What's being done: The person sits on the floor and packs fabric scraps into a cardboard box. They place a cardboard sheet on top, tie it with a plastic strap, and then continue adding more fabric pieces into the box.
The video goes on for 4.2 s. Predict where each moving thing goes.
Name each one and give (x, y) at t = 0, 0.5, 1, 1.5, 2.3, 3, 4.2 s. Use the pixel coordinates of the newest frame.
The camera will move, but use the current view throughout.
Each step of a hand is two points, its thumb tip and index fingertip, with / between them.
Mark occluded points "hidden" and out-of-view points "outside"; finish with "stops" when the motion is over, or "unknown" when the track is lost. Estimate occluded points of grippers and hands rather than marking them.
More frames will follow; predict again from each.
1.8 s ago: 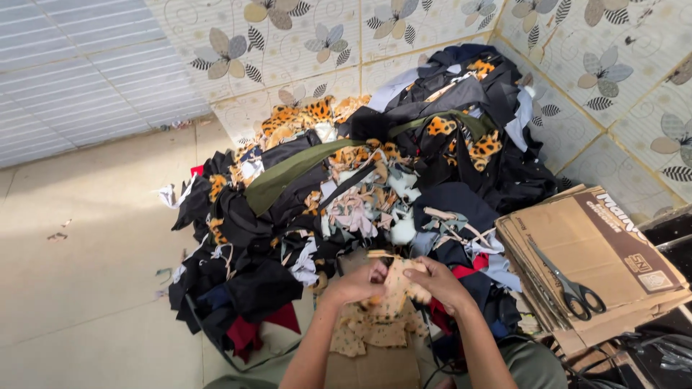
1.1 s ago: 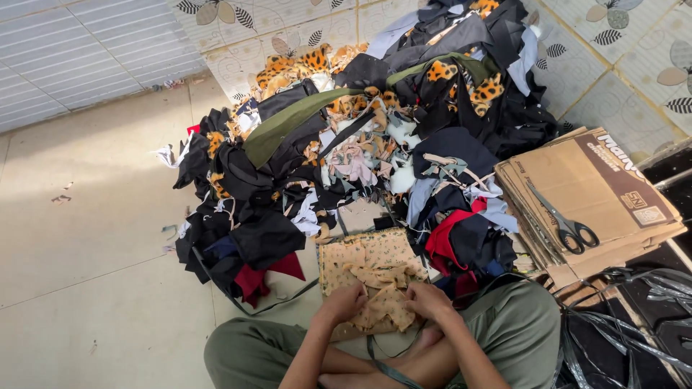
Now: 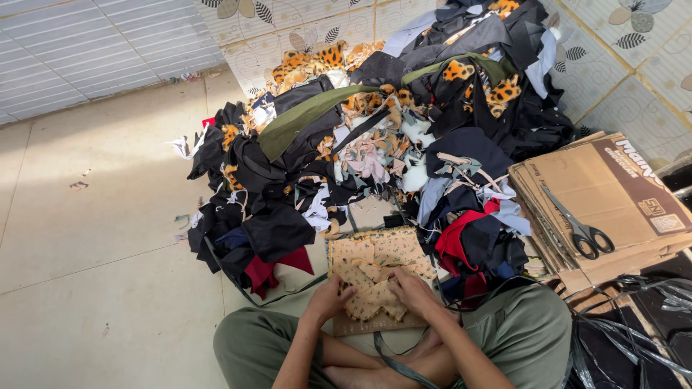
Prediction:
ragged leopard-print fabric scrap: (371, 295) (366, 294) (372, 292) (388, 273) hidden hidden hidden
large leopard-print fabric scrap: hidden hidden hidden hidden (361, 97) (383, 132) (396, 281)
left hand: (356, 288)/(342, 292) (342, 290)/(327, 284) (355, 299)/(355, 291) (386, 223)/(382, 221) (352, 124)/(349, 115) (373, 126)/(372, 123) (374, 267)/(376, 264)
right hand: (390, 285)/(390, 278) (389, 287)/(387, 272) (390, 299)/(382, 292) (392, 230)/(387, 227) (351, 99)/(365, 93) (411, 145)/(402, 142) (433, 285)/(425, 285)

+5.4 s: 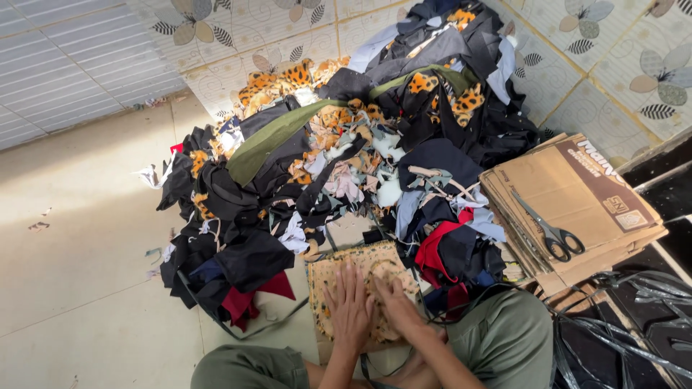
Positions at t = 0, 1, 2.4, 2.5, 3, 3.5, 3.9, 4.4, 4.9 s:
rounded leopard-print fabric scrap: hidden hidden (331, 175) (332, 176) (360, 231) (365, 289) (364, 311) (345, 309) (351, 331)
left hand: (372, 295)/(359, 268) (353, 190)/(351, 178) (319, 177)/(318, 179) (317, 178)/(320, 179) (322, 223)/(336, 217) (345, 290)/(342, 277) (336, 306)/(336, 298) (339, 293)/(338, 284) (344, 288)/(360, 308)
right hand: (377, 276)/(384, 283) (368, 158)/(363, 153) (350, 172)/(334, 169) (349, 169)/(334, 168) (349, 210)/(364, 214) (372, 281)/(372, 279) (382, 307)/(378, 302) (348, 344)/(341, 332) (368, 315)/(370, 317)

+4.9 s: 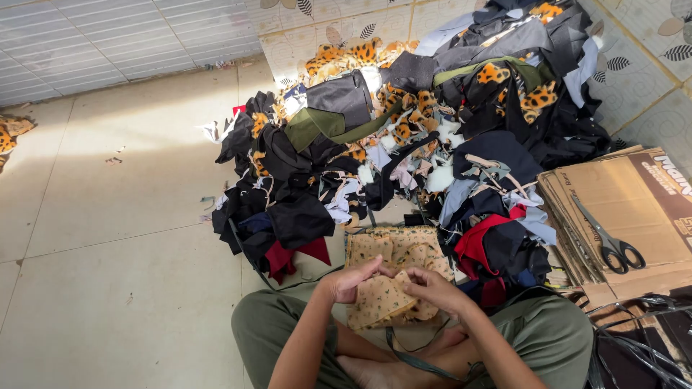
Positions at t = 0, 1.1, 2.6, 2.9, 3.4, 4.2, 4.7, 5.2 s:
rounded leopard-print fabric scrap: (384, 296) (391, 282) hidden hidden hidden hidden hidden hidden
long leopard-print fabric scrap: hidden hidden (429, 116) (436, 121) (432, 132) (400, 242) (396, 238) (394, 241)
left hand: (383, 255)/(394, 278) (394, 278)/(383, 251) (429, 125)/(414, 122) (429, 136)/(423, 130) (424, 124)/(423, 131) (375, 246)/(374, 240) (368, 231)/(365, 221) (397, 258)/(389, 230)
right hand: (401, 286)/(403, 288) (393, 283)/(397, 255) (454, 111)/(450, 108) (453, 110)/(449, 110) (424, 146)/(433, 109) (427, 239)/(426, 232) (421, 253)/(425, 232) (396, 253)/(401, 227)

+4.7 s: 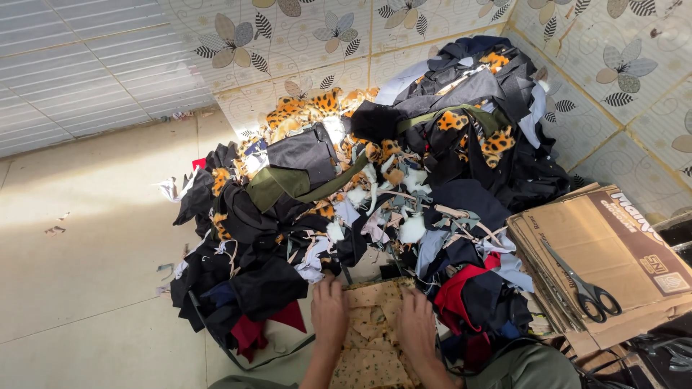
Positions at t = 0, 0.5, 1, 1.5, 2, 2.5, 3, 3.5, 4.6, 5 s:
small leopard-print fabric scrap: hidden hidden hidden hidden (376, 155) (354, 168) (375, 229) (361, 294) (356, 318) hidden
crumpled leopard-print fabric scrap: (322, 210) (322, 210) (322, 210) (332, 199) (319, 217) (334, 215) stops
left hand: (343, 293)/(339, 282) (376, 322)/(365, 294) (329, 237)/(322, 220) (331, 232)/(332, 232) (319, 225)/(296, 218) (341, 179)/(363, 174) (375, 234)/(372, 218) (356, 302)/(355, 287) (357, 333)/(347, 303) (369, 236)/(362, 211)
right hand: (402, 311)/(403, 288) (375, 315)/(377, 287) (341, 219)/(331, 209) (343, 195)/(342, 185) (386, 168)/(373, 162) (359, 185)/(351, 177) (382, 230)/(382, 224) (373, 297)/(359, 280) (357, 332)/(354, 301) (393, 205)/(385, 196)

